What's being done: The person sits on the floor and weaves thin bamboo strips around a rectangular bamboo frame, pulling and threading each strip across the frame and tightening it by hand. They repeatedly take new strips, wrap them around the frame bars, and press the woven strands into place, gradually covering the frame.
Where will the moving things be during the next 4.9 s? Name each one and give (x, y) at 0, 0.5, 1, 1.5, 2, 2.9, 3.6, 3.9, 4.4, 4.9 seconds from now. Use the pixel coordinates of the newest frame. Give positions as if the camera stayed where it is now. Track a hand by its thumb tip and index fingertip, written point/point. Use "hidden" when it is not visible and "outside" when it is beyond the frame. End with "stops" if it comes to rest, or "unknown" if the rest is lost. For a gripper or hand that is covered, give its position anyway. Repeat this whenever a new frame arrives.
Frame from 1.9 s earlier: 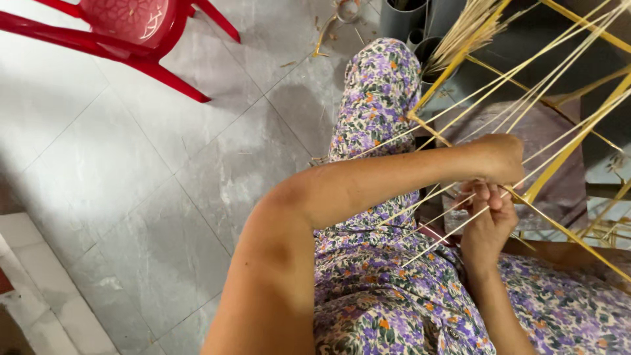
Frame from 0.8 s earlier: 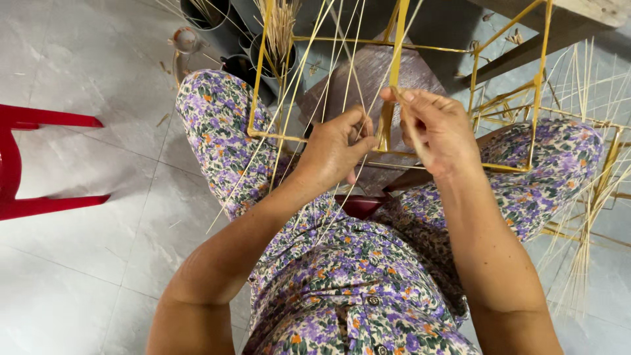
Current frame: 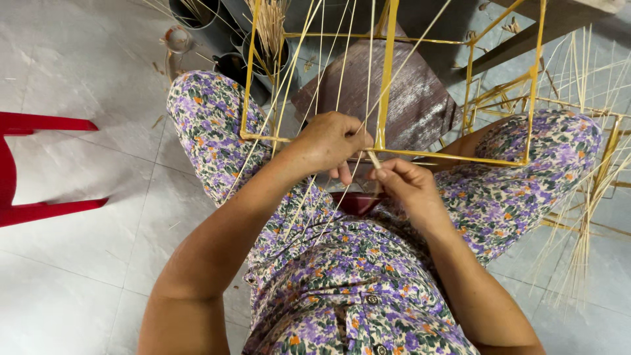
flat tan binding strip: (375, 161) (413, 146) (407, 118) (369, 86) (365, 163) (430, 99) (392, 152) (385, 166) (436, 116) (386, 153)
left hand: (368, 139)/(363, 150) (369, 144)/(374, 124) (370, 155)/(368, 132) (372, 155)/(369, 149) (376, 144)/(365, 148) (383, 147)/(376, 142) (375, 161)/(388, 142) (369, 156)/(387, 144) (390, 143)/(384, 141) (385, 155)/(385, 150)
right hand: (379, 170)/(371, 173) (426, 150)/(408, 148) (404, 112)/(388, 110) (413, 80)/(396, 77) (366, 171)/(358, 162) (454, 149)/(422, 138) (396, 155)/(393, 146) (390, 180)/(385, 183) (413, 164)/(404, 158) (395, 160)/(389, 156)

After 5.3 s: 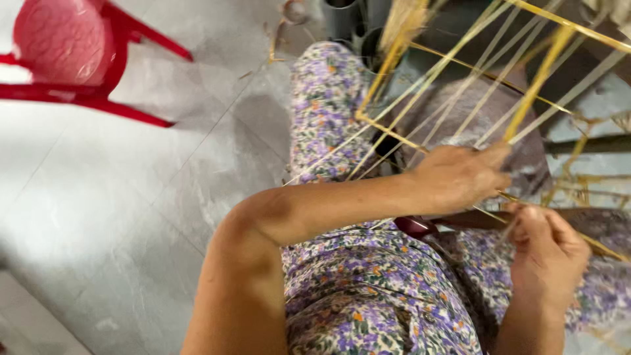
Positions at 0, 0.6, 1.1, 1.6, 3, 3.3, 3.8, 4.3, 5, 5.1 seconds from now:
yellow rectangular box frame: (527, 104) (526, 70) (528, 64) (527, 105) (500, 111) (502, 111) stops
flat tan binding strip: (513, 222) (547, 172) (573, 133) (495, 190) (481, 145) (480, 145) (484, 146) (487, 146) (495, 149) (494, 150)
thin pale bamboo stick: hidden hidden hidden hidden hidden hidden (613, 347) (601, 348) outside outside
left hand: (493, 196)/(495, 190) (528, 169)/(528, 160) (516, 161)/(524, 152) (480, 179)/(482, 175) (458, 177)/(450, 179) (458, 177)/(452, 178) (462, 179)/(452, 180) (461, 180)/(454, 178) (467, 181)/(458, 180) (468, 181)/(457, 180)
right hand: (532, 205)/(519, 211) (538, 165)/(541, 166) (535, 155)/(536, 158) (511, 180)/(513, 182) (630, 318)/(628, 324) outside (624, 328)/(624, 329) (614, 341)/(618, 336) outside outside

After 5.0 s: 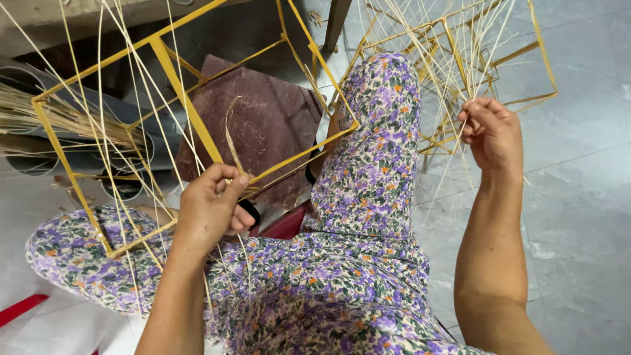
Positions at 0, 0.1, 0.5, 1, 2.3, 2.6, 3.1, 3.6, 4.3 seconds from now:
yellow rectangular box frame: (195, 114) (196, 115) (205, 116) (207, 115) (219, 124) (220, 122) (224, 125) (221, 127) (215, 124)
flat tan binding strip: (231, 140) (233, 140) (238, 133) (241, 134) (237, 140) (242, 139) (247, 142) (275, 170) (276, 181)
thin pale bamboo stick: (471, 106) (476, 97) (382, 104) (241, 114) (253, 169) (257, 167) (258, 170) (257, 170) (251, 171)
left hand: (244, 177)/(244, 179) (246, 176)/(245, 179) (254, 169)/(251, 174) (254, 169)/(248, 167) (253, 168)/(222, 126) (255, 168)/(228, 122) (254, 169)/(228, 121) (259, 167)/(267, 169) (264, 186)/(264, 173)
right hand: (472, 104)/(469, 103) (478, 94)/(475, 90) outside/(423, 15) (236, 86)/(238, 89) (281, 210)/(286, 224) (273, 159)/(260, 159) (255, 148)/(250, 141) (278, 175)/(272, 169) (286, 178)/(288, 182)

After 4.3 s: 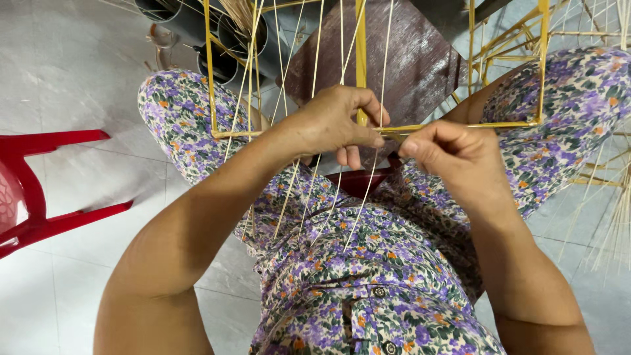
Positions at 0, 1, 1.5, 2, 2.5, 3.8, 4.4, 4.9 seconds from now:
yellow rectangular box frame: (367, 47) (371, 36) (367, 16) (367, 16) (367, 16) (368, 26) (368, 24) (369, 21)
flat tan binding strip: (396, 140) (415, 128) (420, 124) (426, 118) (420, 138) (406, 117) (413, 144) (409, 99)
thin pale bamboo stick: (381, 118) (392, 97) (384, 96) (384, 96) (384, 96) (388, 99) (382, 99) (382, 95)
left hand: (379, 139)/(381, 125) (397, 120)/(384, 111) unknown
right hand: (411, 143)/(407, 147) (419, 134)/(412, 132) (423, 135)/(416, 134) (427, 129)/(421, 130) (429, 155)/(421, 156) (412, 153)/(414, 132) (428, 156)/(431, 148) (424, 79)/(420, 76)

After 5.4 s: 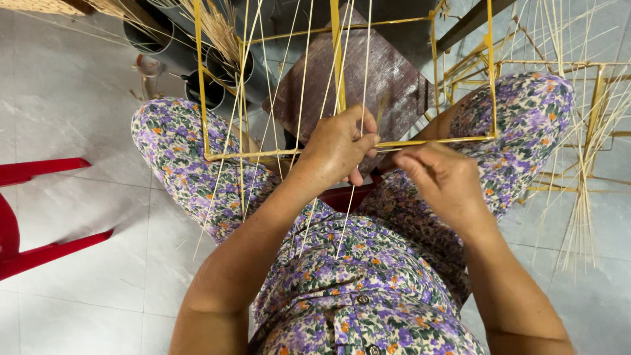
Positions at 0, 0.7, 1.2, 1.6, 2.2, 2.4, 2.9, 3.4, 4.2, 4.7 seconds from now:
yellow rectangular box frame: (343, 57) (341, 57) (330, 65) (326, 62) (328, 60) (328, 61) (332, 59) (340, 71) stops
flat tan binding strip: (382, 116) (378, 144) (370, 120) (360, 129) (362, 124) (362, 125) (370, 124) stops
thin pale bamboo stick: (363, 118) (358, 122) (349, 126) (344, 130) (345, 128) (347, 128) (349, 125) (357, 127) stops
thin pale bamboo stick: hidden hidden hidden hidden (555, 169) (561, 171) outside (483, 82) (476, 83) (448, 100)
left hand: (375, 138)/(371, 134) (370, 147)/(365, 130) (370, 139)/(367, 144) (364, 138)/(358, 142) (364, 140)/(359, 142) (365, 140)/(359, 143) (368, 139)/(363, 141) (373, 140)/(368, 143) stops
right hand: (406, 153)/(406, 147) (390, 142)/(386, 150) (569, 132)/(554, 129) (564, 156)/(564, 163) (552, 162)/(549, 167) (565, 165)/(562, 167) outside (502, 55)/(501, 51) (481, 74)/(479, 58) (449, 102)/(442, 86)

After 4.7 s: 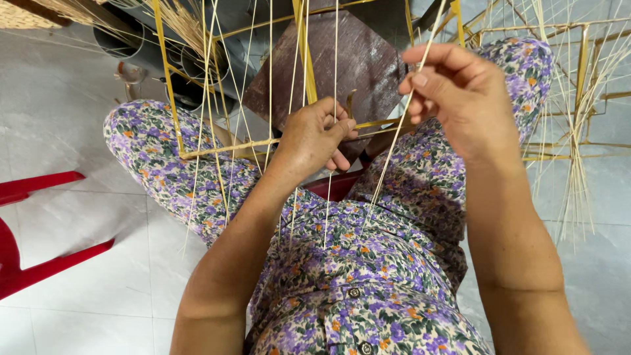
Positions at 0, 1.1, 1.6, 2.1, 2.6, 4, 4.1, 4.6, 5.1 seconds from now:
yellow rectangular box frame: (311, 55) (312, 53) (312, 56) (312, 62) (311, 55) (310, 37) stops
flat tan binding strip: (350, 104) (351, 101) (352, 104) (346, 98) hidden (354, 123) (359, 113) (355, 109) (357, 104)
thin pale bamboo stick: (335, 110) (334, 109) (333, 108) (332, 111) (335, 107) (341, 103) (343, 101) (344, 97) (342, 95)
thin pale bamboo stick: (419, 71) (367, 82) (356, 110) (354, 123) (353, 117) (349, 103) (350, 97) (354, 81) (349, 84)
left hand: (351, 122)/(347, 125) (351, 119)/(346, 119) (349, 120)/(343, 116) (349, 120)/(339, 111) (345, 118)/(351, 110) (350, 125)/(356, 119) stops
right hand: (420, 73)/(412, 56) (365, 79)/(365, 65) (367, 141)/(363, 145) (356, 180)/(357, 189) (367, 153)/(357, 144) (362, 118)/(359, 134) (369, 112)/(362, 126) (264, 197)/(253, 210) (169, 205)/(155, 236)

